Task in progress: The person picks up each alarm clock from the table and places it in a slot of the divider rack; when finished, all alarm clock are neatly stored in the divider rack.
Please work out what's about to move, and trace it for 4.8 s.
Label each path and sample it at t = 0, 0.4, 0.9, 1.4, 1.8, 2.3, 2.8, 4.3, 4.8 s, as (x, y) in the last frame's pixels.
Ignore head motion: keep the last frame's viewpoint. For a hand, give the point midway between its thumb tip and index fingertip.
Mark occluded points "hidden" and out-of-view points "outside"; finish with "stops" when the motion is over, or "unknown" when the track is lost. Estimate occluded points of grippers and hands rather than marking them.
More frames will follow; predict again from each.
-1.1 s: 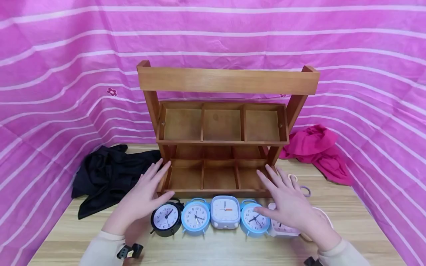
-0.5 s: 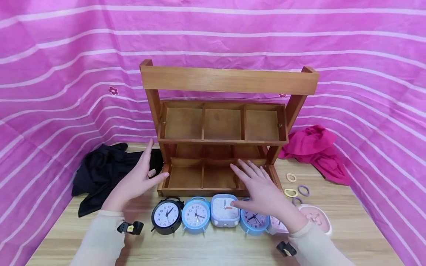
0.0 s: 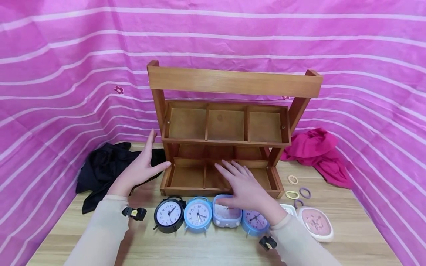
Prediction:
black round alarm clock: (169, 214) (169, 214) (169, 214) (168, 214) (168, 214) (168, 214) (167, 207) (188, 173) (188, 174)
left hand: (159, 146) (161, 134) (165, 131) (167, 127) (166, 124) stops
right hand: (213, 184) (194, 190) (166, 207) (163, 216) (163, 216) (163, 216) (163, 209) (184, 175) (184, 175)

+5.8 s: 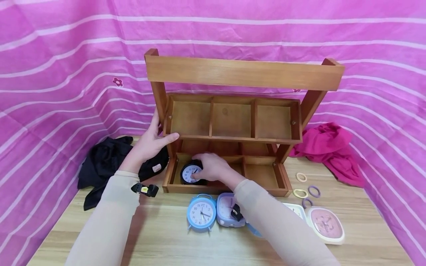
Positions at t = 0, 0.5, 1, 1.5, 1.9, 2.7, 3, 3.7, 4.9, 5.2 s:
light blue round alarm clock: (202, 214) (202, 214) (202, 214) (206, 214) (205, 214) (205, 218) (204, 216) (223, 175) (228, 174) (227, 174)
right hand: (188, 170) (194, 175) (201, 206) (196, 217) (196, 216) (194, 217) (193, 215) (215, 175) (223, 175) (222, 175)

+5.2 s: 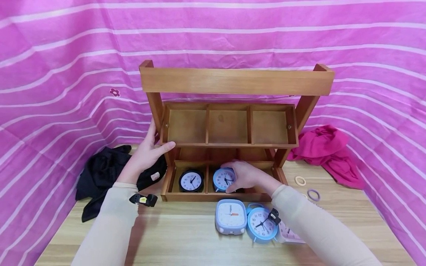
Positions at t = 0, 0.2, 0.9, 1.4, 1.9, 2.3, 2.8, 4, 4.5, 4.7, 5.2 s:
pale blue rounded square alarm clock: (231, 216) (231, 216) (231, 216) (231, 216) (231, 216) (230, 217) (230, 221) (241, 194) (260, 174) (261, 175) (259, 178)
right hand: (220, 181) (221, 182) (220, 182) (222, 179) (220, 212) (221, 219) (221, 223) (232, 196) (252, 176) (254, 176) (253, 181)

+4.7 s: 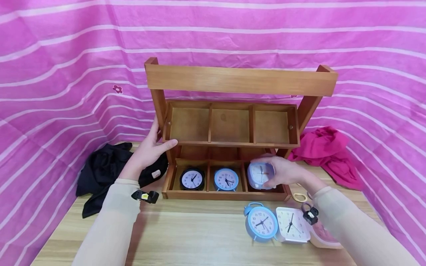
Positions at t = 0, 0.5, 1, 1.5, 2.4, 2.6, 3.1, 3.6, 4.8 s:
blue twin-bell alarm clock: (262, 222) (262, 222) (262, 222) (262, 222) (262, 222) (263, 220) (262, 221) (259, 209) (191, 122)
right hand: (255, 175) (254, 181) (253, 179) (254, 179) (254, 210) (253, 222) (254, 227) (250, 212) (182, 122)

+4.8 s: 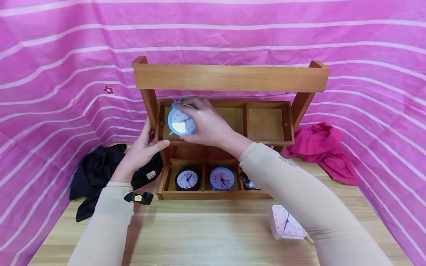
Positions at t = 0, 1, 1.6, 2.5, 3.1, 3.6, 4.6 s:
white square alarm clock: (288, 222) (288, 222) (288, 222) (288, 222) (288, 222) (282, 222) (282, 213)
right hand: (174, 122) (172, 128) (171, 131) (194, 152) (248, 201) (271, 225) (275, 216)

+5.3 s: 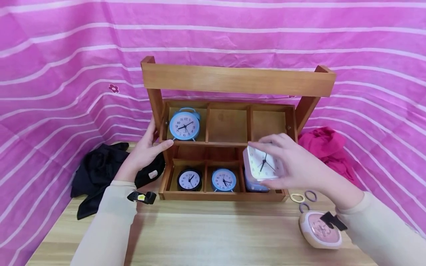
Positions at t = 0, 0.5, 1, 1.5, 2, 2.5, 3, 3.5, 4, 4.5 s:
white square alarm clock: (263, 163) (239, 123) (229, 124) stops
pink and cream alarm clock: (321, 229) (321, 229) (321, 229) (321, 229) (321, 229) (321, 229) (321, 229) (321, 229) (316, 227) (316, 215)
right hand: (254, 164) (230, 125) (219, 125) (217, 128) (224, 130) (257, 159) (280, 191) (300, 226) (303, 231) (301, 219)

